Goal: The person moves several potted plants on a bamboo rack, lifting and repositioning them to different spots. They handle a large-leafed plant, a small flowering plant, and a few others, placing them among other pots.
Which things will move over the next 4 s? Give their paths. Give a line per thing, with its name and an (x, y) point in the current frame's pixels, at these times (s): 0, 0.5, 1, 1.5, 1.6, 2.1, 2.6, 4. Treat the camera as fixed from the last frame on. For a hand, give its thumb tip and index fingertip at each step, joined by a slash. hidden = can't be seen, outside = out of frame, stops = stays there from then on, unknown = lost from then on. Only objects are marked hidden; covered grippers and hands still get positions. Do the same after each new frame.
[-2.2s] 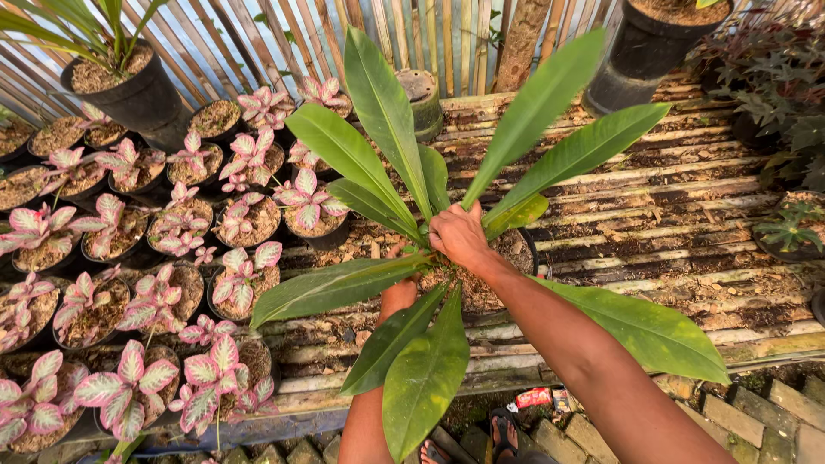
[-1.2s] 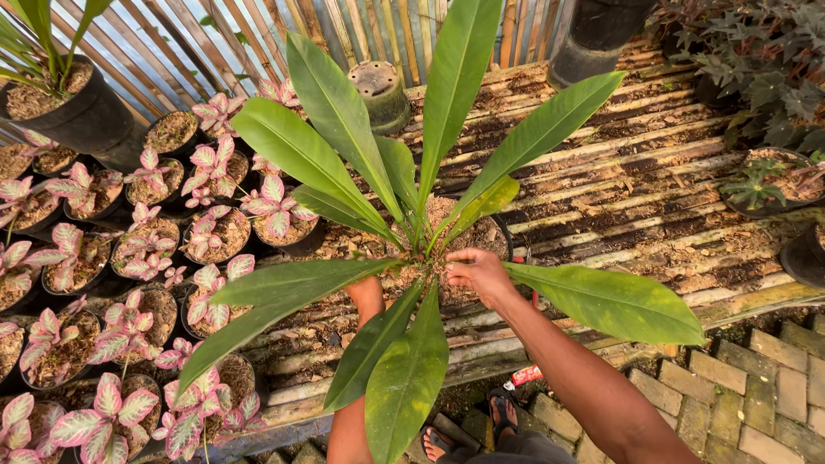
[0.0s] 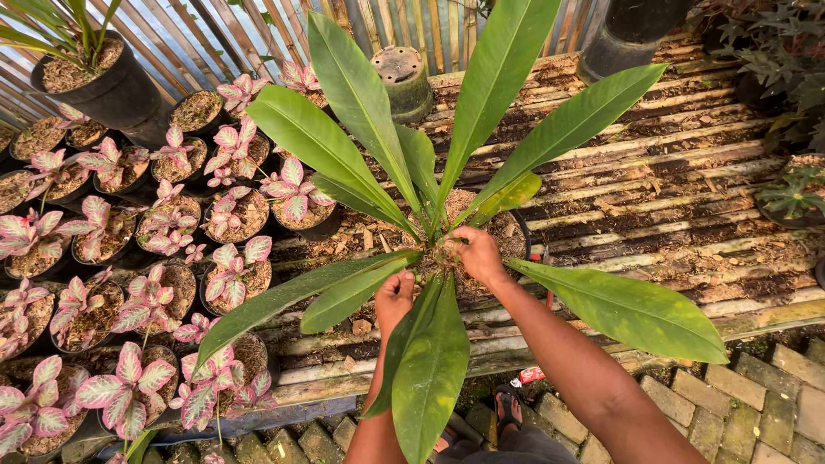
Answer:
left hand: (409, 273)/(415, 273) (406, 303)/(407, 298) (423, 335)/(421, 331) (498, 301)/(495, 298) (499, 298)/(495, 295) (486, 278)/(483, 271) (484, 278)/(482, 273) outside
right hand: (448, 243)/(444, 242) (469, 227)/(467, 222) (438, 232)/(435, 229) (434, 235)/(426, 218) (433, 233)/(431, 222) (435, 235)/(439, 230) (457, 212)/(458, 213) (462, 423)/(453, 430)

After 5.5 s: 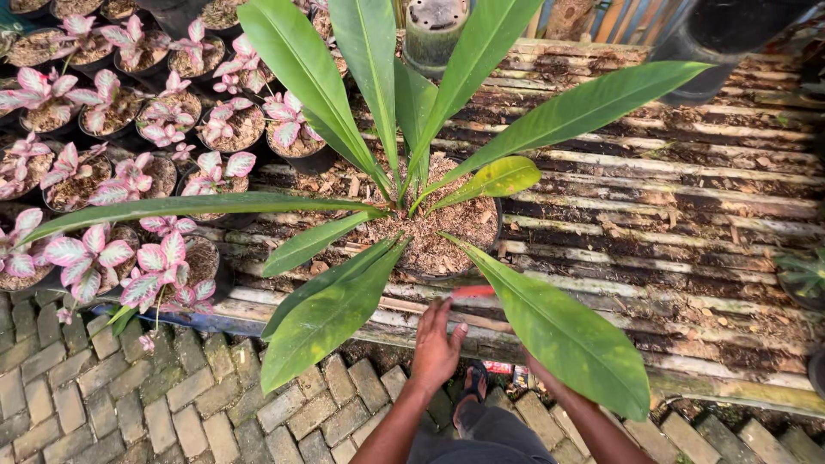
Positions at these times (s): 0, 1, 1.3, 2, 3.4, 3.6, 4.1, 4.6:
red-handled pruning shears: (480, 291) (447, 285) (442, 234) (435, 231) hidden (440, 249) (435, 245) (418, 242)
left hand: (461, 323)/(448, 300) (424, 357)/(432, 331) (416, 335)/(422, 317) (410, 338)/(417, 325) (421, 344)/(428, 331) (418, 334)/(425, 322) (384, 331)/(381, 308) (388, 336)/(392, 327)
right hand: (530, 320)/(530, 312) (440, 304)/(450, 294) (441, 245)/(458, 244) (432, 230)/(454, 237) (434, 249)/(454, 260) (435, 251)/(459, 260) (431, 249)/(457, 260) (428, 237)/(442, 258)

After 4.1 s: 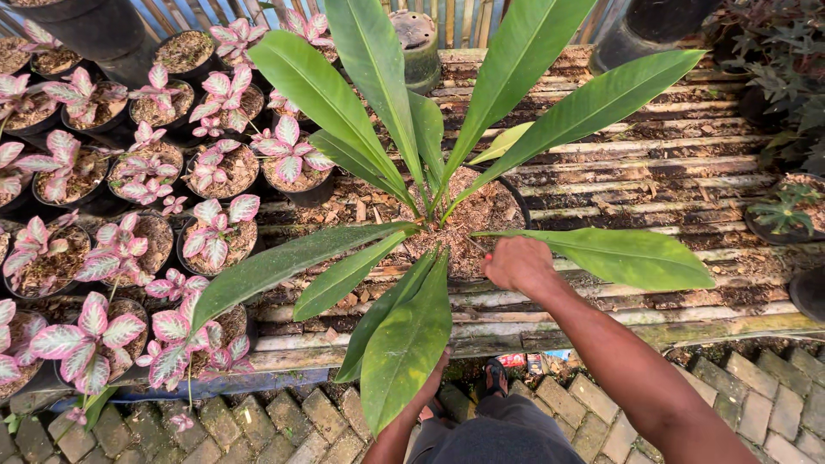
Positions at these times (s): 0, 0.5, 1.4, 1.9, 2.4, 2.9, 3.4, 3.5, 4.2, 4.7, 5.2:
red-handled pruning shears: (486, 255) (472, 255) (446, 256) (464, 252) (483, 248) (645, 256) (662, 264) stops
small yellow leaf: (504, 142) (504, 142) (504, 142) (504, 142) (504, 142) (504, 142) (504, 142) (504, 142) (504, 142) (523, 168) (548, 202)
broad yellow-green mottled leaf: (625, 258) (625, 258) (625, 258) (625, 258) (625, 258) (625, 258) (625, 258) (817, 204) (714, 172) (659, 156) (610, 203)
narrow dark green leaf: (343, 277) (343, 277) (325, 277) (318, 296) (316, 307) (425, 375) (552, 267) (565, 235) (593, 212) (524, 253) (533, 305)
left hand: (447, 352)/(435, 330) (456, 356)/(455, 346) (345, 265)/(340, 257) (348, 282)/(342, 275) (328, 295)/(334, 292) (439, 371)/(431, 363) (604, 286)/(576, 280) (590, 276)/(547, 272) (613, 288)/(599, 269) (583, 300)/(578, 299) (566, 331)/(558, 325)
right hand: (485, 259)/(509, 265) (475, 250)/(495, 266) (454, 267)/(467, 247) (441, 244)/(442, 234) (493, 267)/(503, 244) (636, 269)/(657, 260) (610, 293)/(594, 282) (617, 270)/(600, 266) (601, 245)/(587, 249) (578, 254)/(569, 255) (475, 184)/(470, 178)

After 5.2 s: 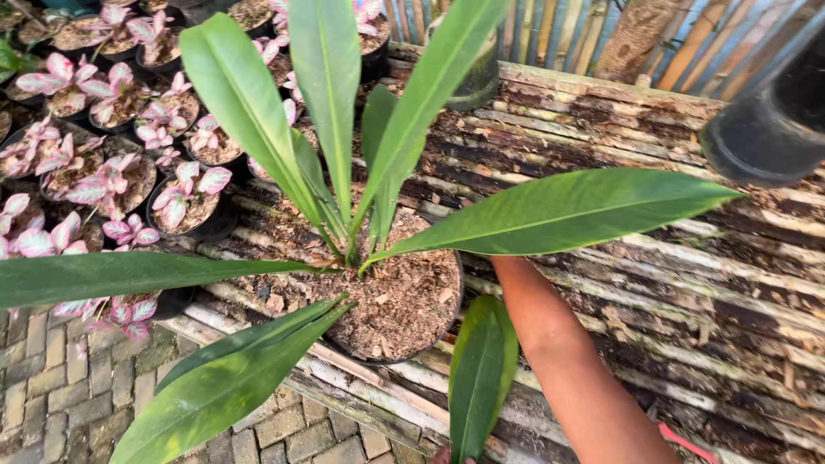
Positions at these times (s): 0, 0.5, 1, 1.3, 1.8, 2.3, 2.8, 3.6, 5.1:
small yellow leaf: (511, 288) (499, 367) (215, 441) outside (212, 444) hidden hidden hidden hidden
broad yellow-green mottled leaf: (496, 348) (465, 388) (212, 417) (146, 450) (201, 415) hidden hidden hidden hidden
narrow dark green leaf: (478, 380) (432, 435) (251, 453) outside (232, 437) (192, 333) (192, 333) hidden hidden
left hand: (474, 433)/(474, 421) outside outside outside outside outside (300, 364)/(313, 351) (336, 319)/(335, 279) (389, 221)/(407, 215)
right hand: (472, 224)/(470, 215) (515, 377)/(520, 371) outside outside outside (191, 441)/(198, 415) (545, 311)/(571, 299) (463, 280)/(477, 258) (433, 258)/(446, 256)

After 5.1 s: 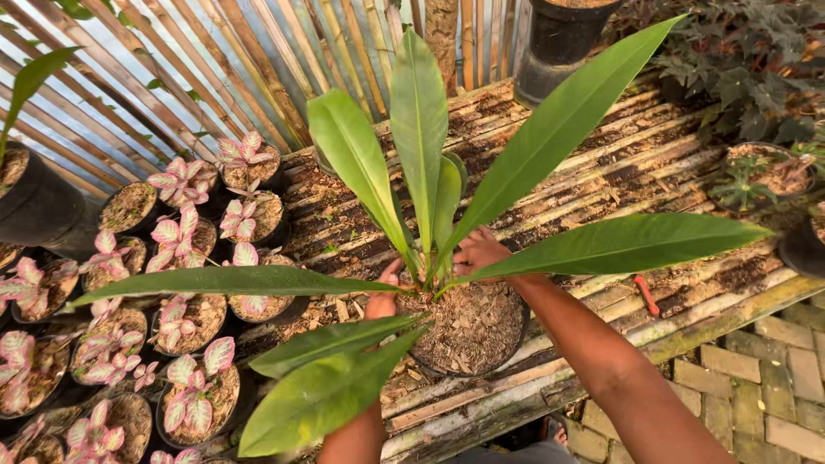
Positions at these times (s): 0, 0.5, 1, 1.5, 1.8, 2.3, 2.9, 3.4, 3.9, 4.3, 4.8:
large-leafed green plant in black pot: (460, 316) (460, 316) (460, 316) (460, 316) (460, 316) (460, 316) (453, 316) (453, 323) (456, 320) (461, 321) (441, 305)
left hand: (398, 278)/(403, 268) (419, 278)/(419, 261) (384, 313)/(388, 295) (364, 277)/(373, 257) (365, 289)/(363, 274) (393, 338)/(393, 328) (404, 364)/(411, 368) (418, 382)/(407, 376) (405, 381)/(407, 382) (399, 372)/(393, 369) (394, 347)/(377, 314)
right hand: (454, 276)/(457, 271) (456, 275)/(443, 261) (482, 326)/(468, 308) (404, 380)/(397, 353) (425, 387)/(427, 341) (546, 275)/(560, 260) (518, 298)/(526, 285) (519, 307)/(520, 294) (521, 309)/(524, 297) (542, 300)/(553, 288) (506, 310)/(512, 302)

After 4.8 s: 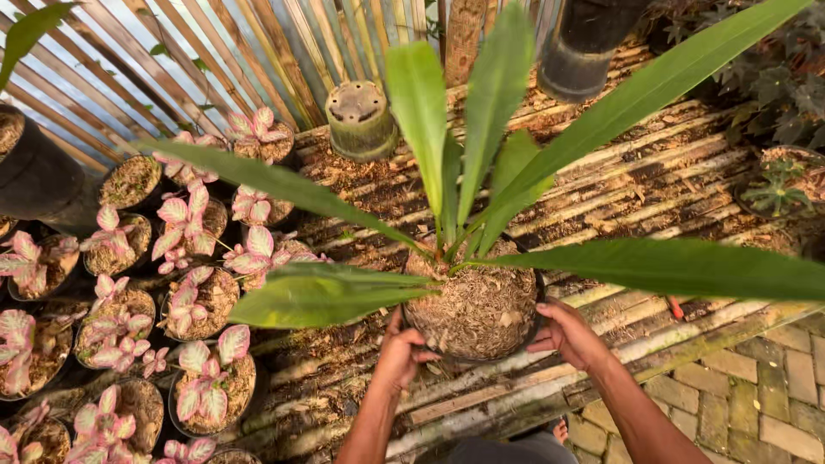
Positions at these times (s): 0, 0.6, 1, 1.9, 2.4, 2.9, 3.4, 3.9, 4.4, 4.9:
large-leafed green plant in black pot: (469, 299) (396, 148) (334, 35) (336, 51) (329, 58) (329, 58) (329, 58) (344, 67) (332, 83) (335, 85)
upturned mossy pot: (360, 120) (360, 120) (360, 120) (360, 120) (360, 120) (343, 137) (342, 143) (348, 152) (339, 154) (325, 151)
left hand: (422, 342)/(401, 306) (371, 250)/(365, 242) (397, 294)/(380, 261) (385, 283)/(383, 259) (387, 267)/(364, 251) (397, 289)/(369, 270) (371, 231)/(349, 232) (292, 103)/(298, 111) (278, 120)/(288, 125) (373, 186)/(357, 191)
right hand: (541, 307)/(541, 298) (446, 187)/(442, 186) (373, 76)/(373, 78) (361, 73)/(362, 80) (408, 77)/(403, 91) (383, 99)/(381, 117) (375, 103)/(378, 119) (383, 96)/(380, 114) (368, 100)/(367, 117) (360, 100)/(365, 119)

